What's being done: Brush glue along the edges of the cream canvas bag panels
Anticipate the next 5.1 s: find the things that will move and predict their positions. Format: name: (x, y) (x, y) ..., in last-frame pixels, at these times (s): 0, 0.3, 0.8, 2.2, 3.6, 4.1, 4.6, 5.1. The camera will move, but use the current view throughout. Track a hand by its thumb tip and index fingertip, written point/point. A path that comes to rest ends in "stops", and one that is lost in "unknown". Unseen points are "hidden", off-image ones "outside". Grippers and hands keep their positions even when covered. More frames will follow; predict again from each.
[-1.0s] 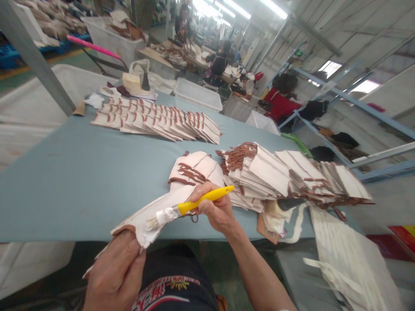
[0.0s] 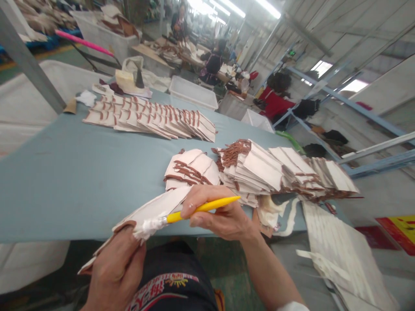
yellow glue brush: (187, 213) (201, 180) (169, 241) (171, 232) (207, 149) (179, 219) (201, 209) (204, 205)
cream canvas bag with brown trim: (148, 216) (153, 214) (155, 219) (147, 237) (171, 204) (156, 225) (154, 210) (141, 204)
left hand: (140, 241)/(149, 245) (138, 220)/(140, 216) (144, 229)/(138, 205) (135, 240)/(137, 220) (126, 211)/(151, 213) (162, 213)/(157, 214) (156, 211)/(151, 205) (137, 227)/(147, 237)
right hand: (186, 221)/(181, 219) (208, 177)/(199, 180) (151, 255)/(146, 247) (170, 236)/(165, 229) (213, 144)/(202, 143) (172, 239)/(164, 224) (199, 216)/(191, 211) (199, 214)/(194, 213)

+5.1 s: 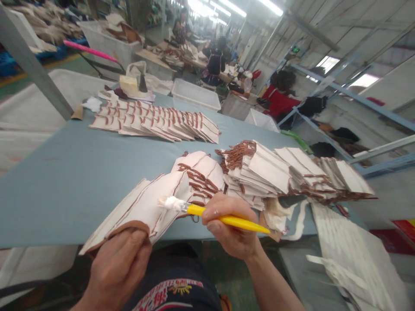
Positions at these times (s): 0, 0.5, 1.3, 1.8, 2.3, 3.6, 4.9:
yellow glue brush: (211, 215) (207, 236) (185, 210) (198, 211) (189, 204) (177, 208) (188, 212)
cream canvas bag with brown trim: (146, 212) (144, 216) (163, 239) (163, 242) (155, 243) hidden (138, 202)
left hand: (142, 235)/(152, 246) (139, 245)/(148, 257) (156, 230)/(158, 218) (154, 235)/(158, 219) (160, 253)/(161, 244) unknown
right hand: (206, 225)/(200, 224) (204, 243)/(200, 252) (192, 207)/(187, 206) (197, 214)/(191, 211) (184, 204)/(177, 199) (183, 206)/(173, 205) (176, 216)/(171, 225)

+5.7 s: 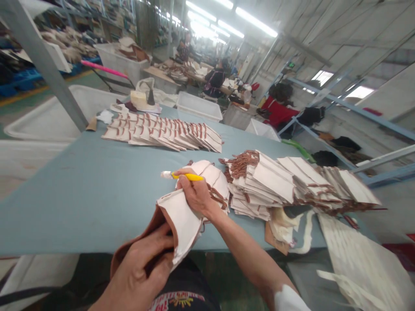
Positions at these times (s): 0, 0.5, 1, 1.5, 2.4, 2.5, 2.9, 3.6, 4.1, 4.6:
yellow glue brush: (182, 176) (206, 186) (194, 206) (185, 222) (192, 245) (195, 231) (197, 211) (186, 264) (188, 233) (206, 206)
cream canvas bag with brown trim: (170, 226) (167, 216) (166, 236) (167, 240) (160, 215) (158, 213) (146, 212) (146, 215) (154, 215) (158, 216)
left hand: (165, 251)/(173, 244) (157, 216)/(147, 238) (162, 222)/(165, 219) (164, 228)/(164, 221) (154, 230)/(154, 252) (152, 232)/(154, 250) (140, 235)/(149, 251) (141, 239)/(149, 256) (149, 240)/(154, 254) (153, 230)/(157, 242)
right hand: (180, 174)/(171, 176) (205, 188)/(192, 184) (190, 209)/(179, 209) (175, 236)/(168, 235) (189, 251)/(177, 250) (207, 223)/(192, 227) (192, 198)/(187, 213) (167, 261)/(161, 275) (195, 218)/(186, 228) (215, 199)/(203, 207)

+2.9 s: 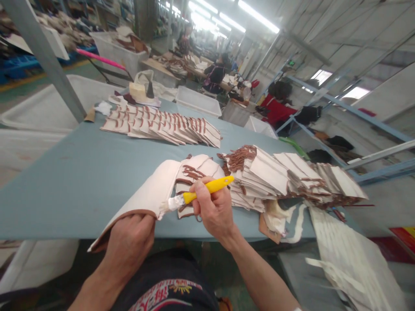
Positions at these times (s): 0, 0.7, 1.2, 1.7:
yellow glue brush: (198, 193) (189, 234) (190, 210) (205, 189)
cream canvas bag with brown trim: (148, 197) (148, 200) (156, 200) (160, 201)
left hand: (143, 217)/(152, 232) (144, 221)/(152, 237) (152, 222)/(156, 235) (155, 212)/(159, 224)
right hand: (194, 180)/(188, 195) (171, 231)/(167, 243) (196, 196)/(187, 208) (214, 182)/(202, 191)

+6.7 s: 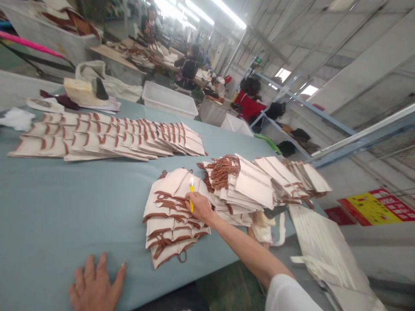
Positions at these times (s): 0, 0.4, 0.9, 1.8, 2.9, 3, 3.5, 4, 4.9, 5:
yellow glue brush: (192, 195) (198, 179) (179, 225) (202, 303) outside outside outside (277, 298) outside outside
cream canvas bag with brown trim: (176, 186) (172, 197) (138, 263) (132, 257) (194, 271) (194, 275) (188, 279) stops
left hand: (128, 263)/(113, 255) (155, 263)/(156, 250) (130, 297)/(140, 286) (116, 283)/(113, 306) (195, 308)/outside outside outside outside outside outside
right hand: (188, 202)/(186, 200) (193, 188)/(187, 185) (171, 233)/(163, 238) outside outside outside outside (282, 294)/(257, 289) outside outside

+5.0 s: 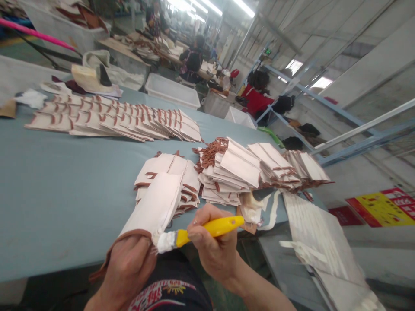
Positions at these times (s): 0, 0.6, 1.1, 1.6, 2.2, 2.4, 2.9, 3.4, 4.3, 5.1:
yellow glue brush: (198, 232) (208, 203) (179, 212) (163, 270) (179, 232) (204, 232) (166, 203) (176, 168) (178, 232) (176, 236)
cream canvas bag with brown trim: (150, 213) (149, 210) (149, 240) (136, 258) (153, 251) (154, 247) (147, 241) (151, 214) (124, 232) (126, 228)
left hand: (149, 237)/(150, 260) (135, 216)/(137, 231) (141, 233)/(140, 215) (149, 245)/(148, 226) (147, 241)/(147, 220) (142, 240)/(143, 222) (143, 229)/(141, 227) (112, 224)/(120, 211) (129, 233)/(134, 232) (125, 233)/(129, 235)
right hand: (184, 222)/(192, 236) (214, 192)/(208, 204) (171, 202)/(166, 217) (140, 273)/(140, 279) (165, 242)/(161, 244) (197, 239)/(192, 240) (163, 211)/(152, 208) (169, 165)/(160, 169) (156, 246)/(152, 243) (149, 245)/(142, 248)

